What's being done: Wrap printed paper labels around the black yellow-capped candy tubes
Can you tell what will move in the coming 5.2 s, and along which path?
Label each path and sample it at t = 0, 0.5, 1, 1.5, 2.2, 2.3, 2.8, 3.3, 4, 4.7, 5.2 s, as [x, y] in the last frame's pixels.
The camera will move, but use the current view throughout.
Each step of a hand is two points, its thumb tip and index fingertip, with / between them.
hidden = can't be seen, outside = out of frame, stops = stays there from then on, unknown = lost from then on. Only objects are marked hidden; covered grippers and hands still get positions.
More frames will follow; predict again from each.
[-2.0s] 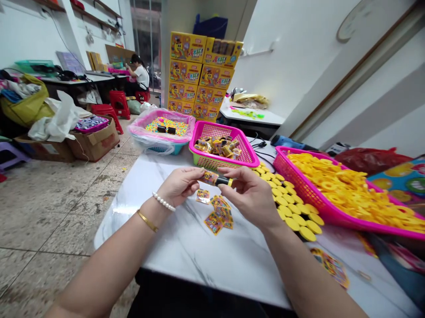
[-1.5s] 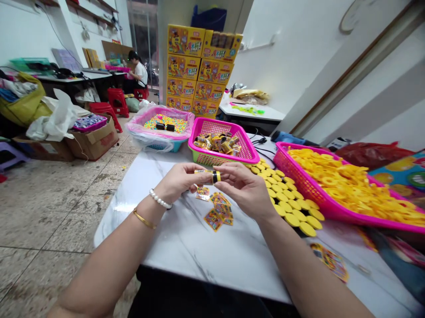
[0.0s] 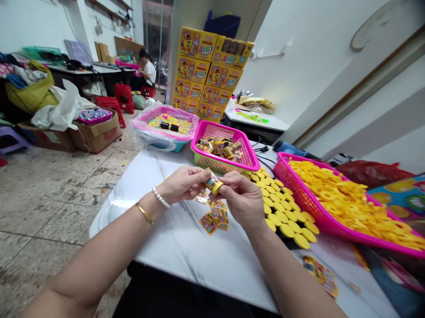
black tube with yellow cap: [214, 185] [208, 188] [231, 155] hidden hidden hidden hidden hidden hidden hidden hidden
printed yellow label sleeve: [212, 183] [207, 187] [226, 154] hidden hidden hidden hidden hidden hidden hidden hidden
printed yellow label sleeve: [203, 196] [203, 196] [203, 196] [200, 195] [213, 186] [211, 180] [220, 179] [216, 180] [195, 168] [198, 169] [199, 170]
left hand: [217, 172]/[208, 184] [216, 168]/[207, 189] [207, 163]/[200, 172] [211, 168]/[200, 174] [212, 184]/[205, 186] [209, 179]/[204, 178] [208, 166]/[205, 176] [216, 173]/[213, 182] [199, 158]/[191, 164] [202, 165]/[198, 169] [204, 165]/[199, 171]
right hand: [221, 188]/[222, 181] [211, 190]/[212, 186] [230, 170]/[244, 147] [207, 194]/[205, 197] [214, 182]/[218, 176] [218, 176]/[220, 170] [220, 175]/[218, 187] [218, 176]/[214, 191] [198, 184]/[196, 168] [218, 181]/[218, 175] [212, 185]/[206, 173]

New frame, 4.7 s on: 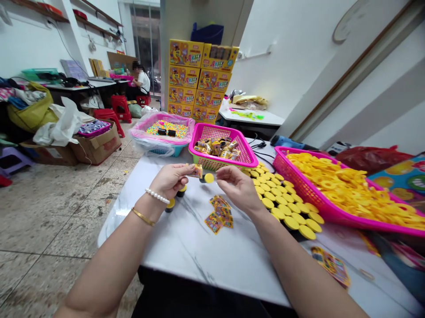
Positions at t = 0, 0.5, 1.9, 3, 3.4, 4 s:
printed yellow label sleeve: [196, 170] [197, 171] [207, 174] [203, 168] [200, 169] [200, 181]
left hand: [200, 167]/[197, 170] [202, 166]/[197, 172] [208, 167]/[204, 177] [209, 171]/[206, 176] [210, 173]/[205, 172] [211, 180]/[207, 181]
right hand: [218, 181]/[217, 174] [213, 185]/[206, 174] unknown

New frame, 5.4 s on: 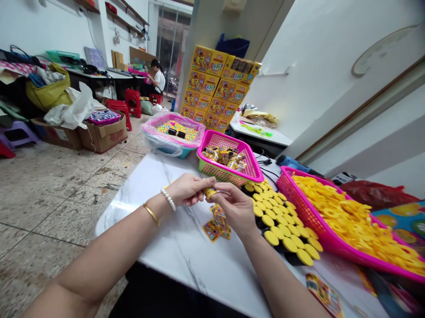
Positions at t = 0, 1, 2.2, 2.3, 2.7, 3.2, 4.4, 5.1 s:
black tube with yellow cap: hidden [183, 195] [190, 210] stops
printed yellow label sleeve: hidden hidden [225, 214] [228, 200] [212, 184] [217, 196] [222, 199] [226, 197]
left hand: [218, 175]/[205, 194] [185, 149]/[178, 160] [214, 181]/[207, 190] [218, 184]/[208, 194] [215, 186]/[209, 190] [217, 186]/[213, 188] [223, 198]/[216, 198] [224, 182]/[216, 195]
right hand: [212, 196]/[215, 187] [169, 208]/[175, 197] [229, 210]/[230, 214] [232, 201]/[231, 204] [220, 188]/[222, 181] [221, 191]/[225, 208] [229, 190]/[222, 202] [234, 190]/[224, 203]

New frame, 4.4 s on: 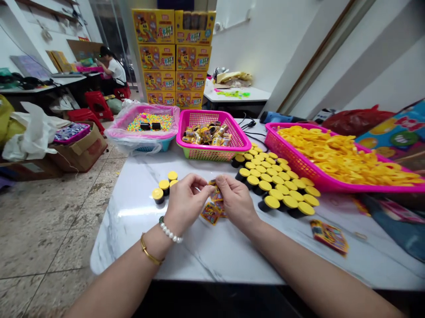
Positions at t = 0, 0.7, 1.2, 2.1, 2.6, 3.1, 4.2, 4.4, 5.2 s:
black tube with yellow cap: [186, 207] [186, 207] hidden hidden hidden hidden [211, 177] [210, 178] [204, 185]
printed yellow label sleeve: [214, 186] [217, 185] [215, 185] [213, 183] [212, 186] [211, 184] [193, 177] [195, 179] [191, 187]
left hand: [214, 185]/[208, 187] [207, 172]/[204, 186] [207, 174]/[206, 188] [203, 176]/[202, 180] [209, 180]/[206, 182] [212, 184]/[210, 184] [193, 172]/[189, 175] [193, 170]/[192, 176] [205, 179]/[200, 185]
right hand: [217, 176]/[215, 189] [221, 175]/[217, 190] [221, 176]/[211, 186] [219, 177]/[216, 192] [217, 179]/[214, 194] [215, 182]/[212, 196] [213, 182]/[214, 170] [210, 180]/[212, 173] [208, 190]/[206, 178]

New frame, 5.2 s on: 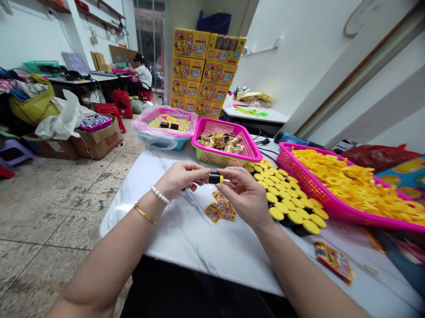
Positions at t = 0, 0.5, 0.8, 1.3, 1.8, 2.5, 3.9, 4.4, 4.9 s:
black tube with yellow cap: [214, 178] [213, 181] [213, 178] [210, 181] [215, 185] [226, 140] stops
printed yellow label sleeve: [203, 177] [208, 177] [211, 176] [211, 181] [210, 186] [217, 147] hidden hidden hidden
printed yellow label sleeve: hidden hidden hidden hidden hidden [212, 214] [211, 212] [218, 180] [226, 184]
left hand: [217, 171]/[210, 179] [219, 177]/[214, 179] [220, 173]/[213, 173] [220, 170]/[210, 180] [219, 169]/[210, 187] [211, 170]/[206, 177] [215, 176]/[209, 183] [217, 182]/[212, 185] [217, 168]/[212, 178]
right hand: [217, 184]/[217, 173] [214, 186]/[217, 176] [214, 184]/[219, 174] [221, 178]/[214, 178] [213, 191]/[216, 182] [212, 206]/[210, 203] [214, 208]/[215, 210] [233, 181]/[235, 176] [233, 178]/[229, 191]

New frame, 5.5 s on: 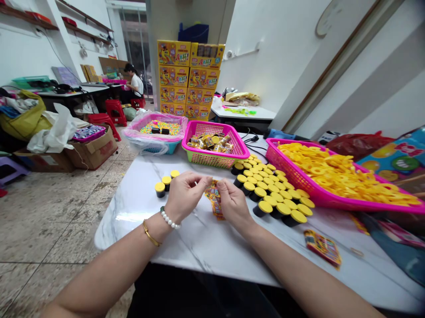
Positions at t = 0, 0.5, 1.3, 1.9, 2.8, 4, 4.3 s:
printed yellow label sleeve: [212, 187] [206, 179] [184, 166] [184, 167] [188, 174] [190, 170] [191, 174]
black tube with yellow cap: hidden hidden [201, 160] [196, 166] [192, 174] [194, 171] [194, 175]
left hand: [210, 178]/[211, 184] [204, 178]/[202, 181] [180, 164]/[182, 164] [181, 161]/[179, 166] [193, 169]/[192, 173] [198, 171]/[193, 169] [193, 159]/[188, 176]
right hand: [218, 180]/[220, 195] [215, 174]/[211, 175] [204, 160]/[205, 157] [194, 167]/[202, 163] [194, 179]/[194, 170] [194, 172]/[198, 171] [197, 173]/[192, 167]

